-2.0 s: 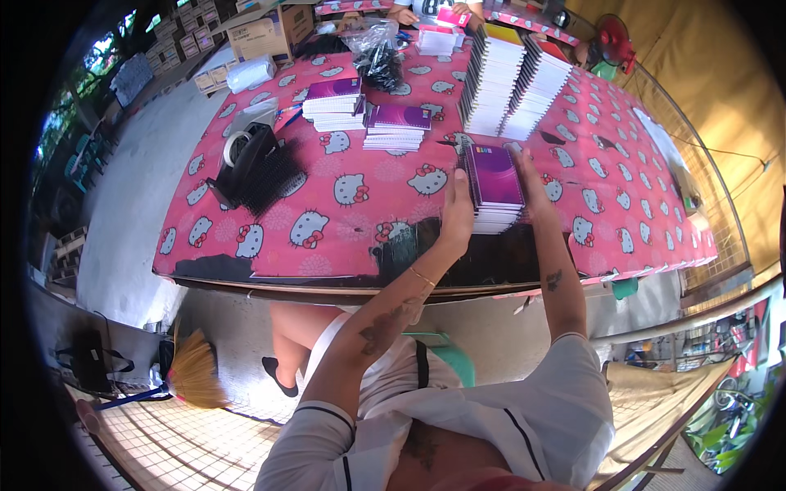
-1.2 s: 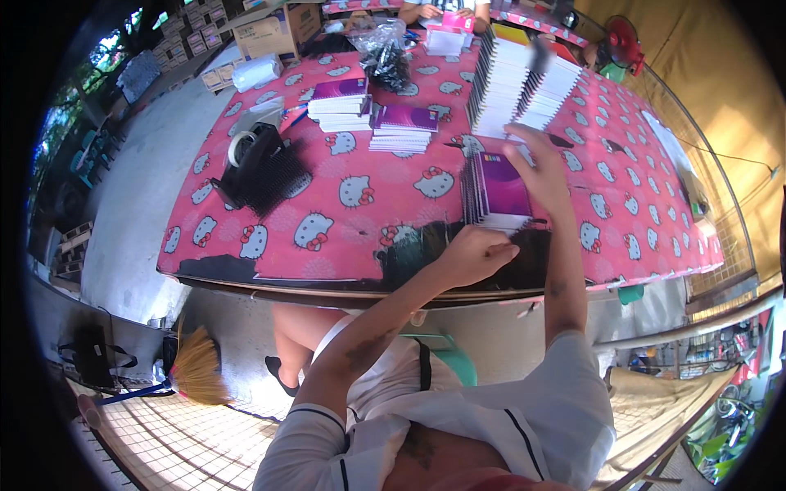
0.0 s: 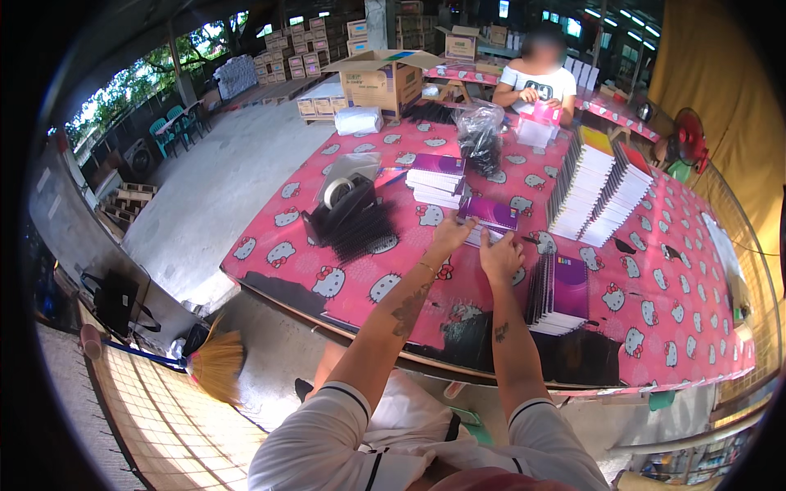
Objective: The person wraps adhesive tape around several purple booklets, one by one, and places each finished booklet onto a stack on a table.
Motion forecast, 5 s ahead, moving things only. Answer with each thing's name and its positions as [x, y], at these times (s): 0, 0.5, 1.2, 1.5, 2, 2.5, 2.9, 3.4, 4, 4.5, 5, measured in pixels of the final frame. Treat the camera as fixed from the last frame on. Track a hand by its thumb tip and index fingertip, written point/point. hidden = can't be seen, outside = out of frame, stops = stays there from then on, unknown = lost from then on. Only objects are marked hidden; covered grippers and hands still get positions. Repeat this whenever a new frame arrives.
stack of purple booklets: [489, 222] [447, 238] [434, 247] stops
purple booklet: [491, 211] [448, 228] [458, 306] [438, 318] [425, 327] [420, 326] [418, 326] [417, 327] [421, 326] [431, 330] [409, 328]
left hand: [476, 219]/[454, 210] [431, 241]/[412, 236] [433, 299]/[442, 289] [373, 246]/[372, 240] [410, 323]/[413, 297] [377, 320]/[377, 308] [378, 318]/[380, 309] [388, 314]/[387, 302] [417, 332]/[393, 292] [427, 361]/[411, 319] [425, 375]/[417, 336]
right hand: [484, 232]/[508, 237] [446, 254]/[473, 247] [457, 307]/[469, 287] [445, 318]/[452, 309] [435, 323]/[436, 305] [434, 326]/[432, 314] [433, 327]/[431, 315] [435, 328]/[432, 316] [432, 327]/[430, 316] [435, 330]/[430, 317] [422, 334]/[418, 318]

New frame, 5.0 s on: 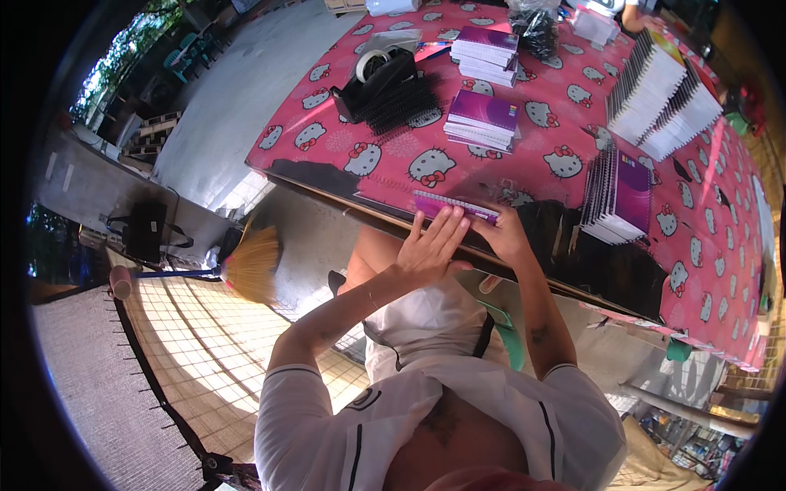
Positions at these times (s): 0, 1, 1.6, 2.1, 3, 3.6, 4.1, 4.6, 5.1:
purple booklet: [454, 210] [473, 214] [479, 220] [494, 225] [636, 194] stops
left hand: [467, 266]/[462, 220] [471, 214]/[478, 188] [480, 217]/[481, 203] [486, 223]/[490, 206] [601, 184]/[618, 181] [479, 147]/[492, 131] [489, 140]/[493, 126] [487, 132]/[489, 124] [486, 133]/[488, 127]
right hand: [467, 218]/[465, 199] [463, 220]/[463, 202] [498, 213]/[494, 206] [502, 215]/[515, 211] [627, 237]/[657, 213] [523, 210]/[527, 188] [517, 209]/[518, 190] [504, 219]/[505, 200] [501, 221]/[503, 202]

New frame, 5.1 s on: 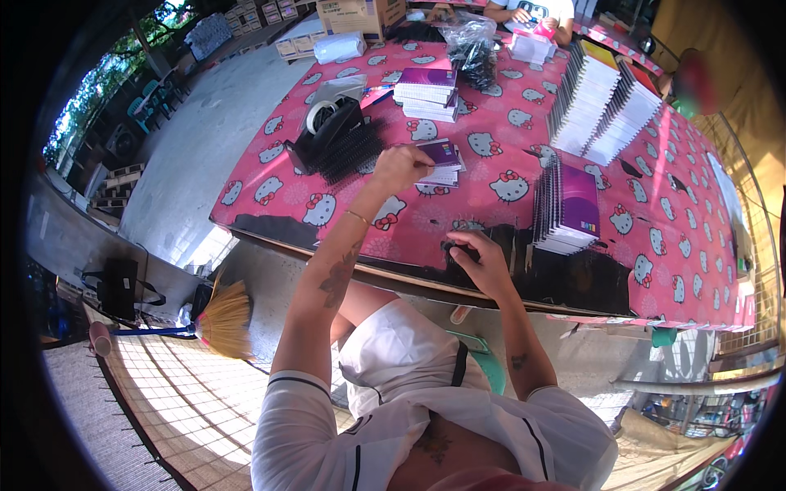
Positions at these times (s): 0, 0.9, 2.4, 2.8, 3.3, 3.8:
purple booklet: [436, 155] [435, 162] [442, 231] [443, 234] [435, 240] [432, 242]
left hand: [429, 171]/[430, 165] [426, 168]/[430, 159] [426, 231]/[432, 204] [370, 168]/[363, 163] [369, 195]/[368, 183] [384, 232]/[384, 220]
right hand: [453, 253]/[452, 235] [453, 198]/[463, 178] [451, 229]/[456, 212] [454, 236]/[453, 223] [447, 243]/[443, 232] [451, 242]/[449, 230]

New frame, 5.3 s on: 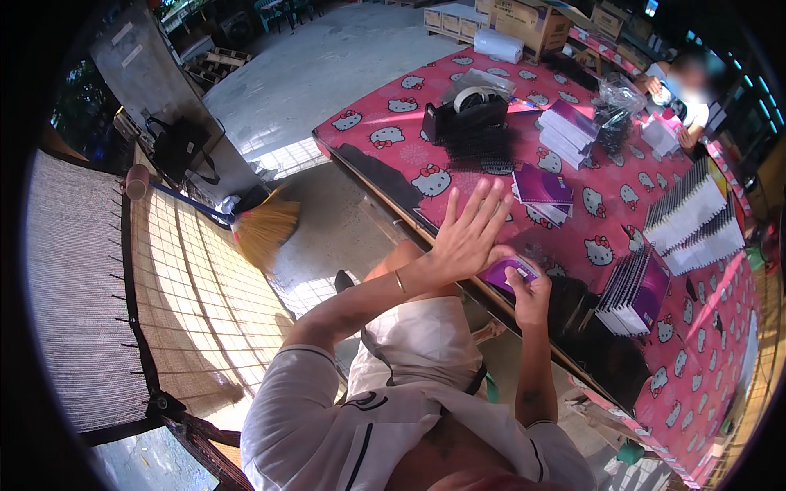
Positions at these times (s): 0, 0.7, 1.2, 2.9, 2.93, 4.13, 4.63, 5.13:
purple booklet: [507, 271] [498, 257] [495, 255] [604, 258] [622, 262] [653, 290] stops
purple booklet: hidden hidden hidden hidden hidden [544, 191] [518, 261] [515, 261]
left hand: [509, 273]/[507, 218] [495, 300]/[500, 256] [506, 312]/[517, 263] [588, 271]/[596, 252] [602, 270]/[612, 253] [526, 215]/[542, 203] [481, 170]/[485, 163] [484, 211]/[487, 190]
right hand: [509, 268]/[512, 254] [509, 268]/[510, 256] [508, 271]/[512, 252] [566, 302]/[600, 267] [582, 308]/[616, 273] [607, 282]/[623, 263] [529, 270]/[542, 260] [527, 266]/[530, 256]

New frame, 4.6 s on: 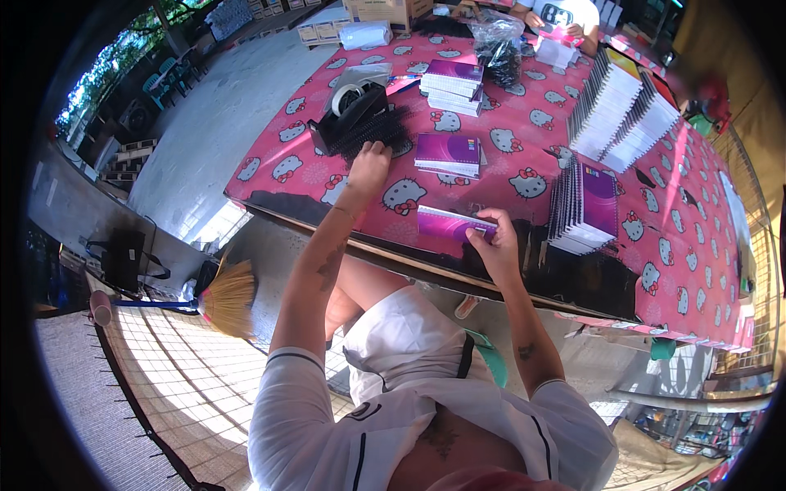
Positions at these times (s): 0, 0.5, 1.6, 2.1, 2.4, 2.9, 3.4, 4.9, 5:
left hand: [389, 158]/[390, 150] [398, 196]/[393, 175] [427, 224]/[422, 209] [429, 221]/[426, 206] [429, 227]/[424, 215] [447, 265]/[428, 219] [459, 251]/[439, 201] [453, 237]/[454, 213] [455, 233]/[459, 219]
right hand: [469, 232]/[477, 217] [464, 230]/[464, 218] [467, 233]/[467, 224] [465, 229]/[465, 221] [464, 237]/[463, 228] [464, 232]/[464, 222] [466, 230]/[464, 219] [451, 244]/[450, 232] [452, 243]/[452, 235]

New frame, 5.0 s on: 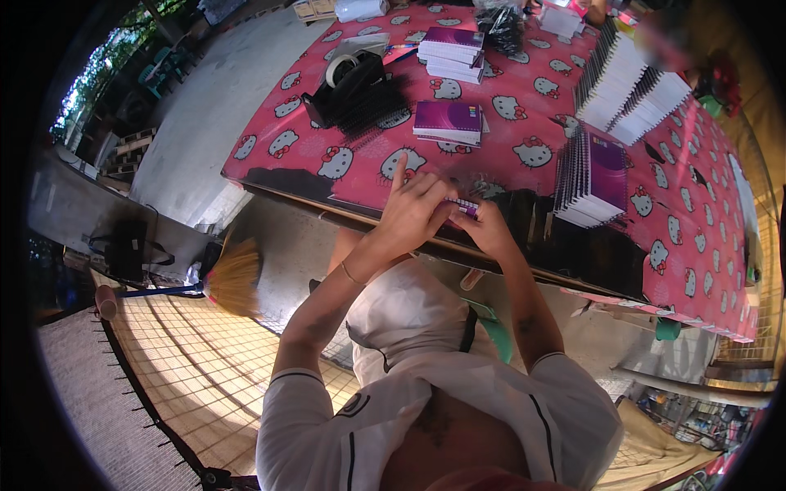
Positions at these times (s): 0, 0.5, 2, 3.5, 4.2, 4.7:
purple booklet: [461, 209] [461, 212] [609, 169] stops
purple booklet: [447, 117] [447, 117] [447, 117] [472, 191] [463, 197] [460, 195]
left hand: [452, 202]/[456, 187] [457, 207]/[457, 195] [523, 143]/[539, 130] [423, 168]/[426, 134] [407, 172]/[404, 157] [409, 179]/[408, 174]
right hand: [450, 212]/[450, 204] [482, 206]/[477, 196] [621, 216]/[647, 198] [484, 194]/[491, 184] [475, 198]/[474, 187] [475, 198]/[474, 186]

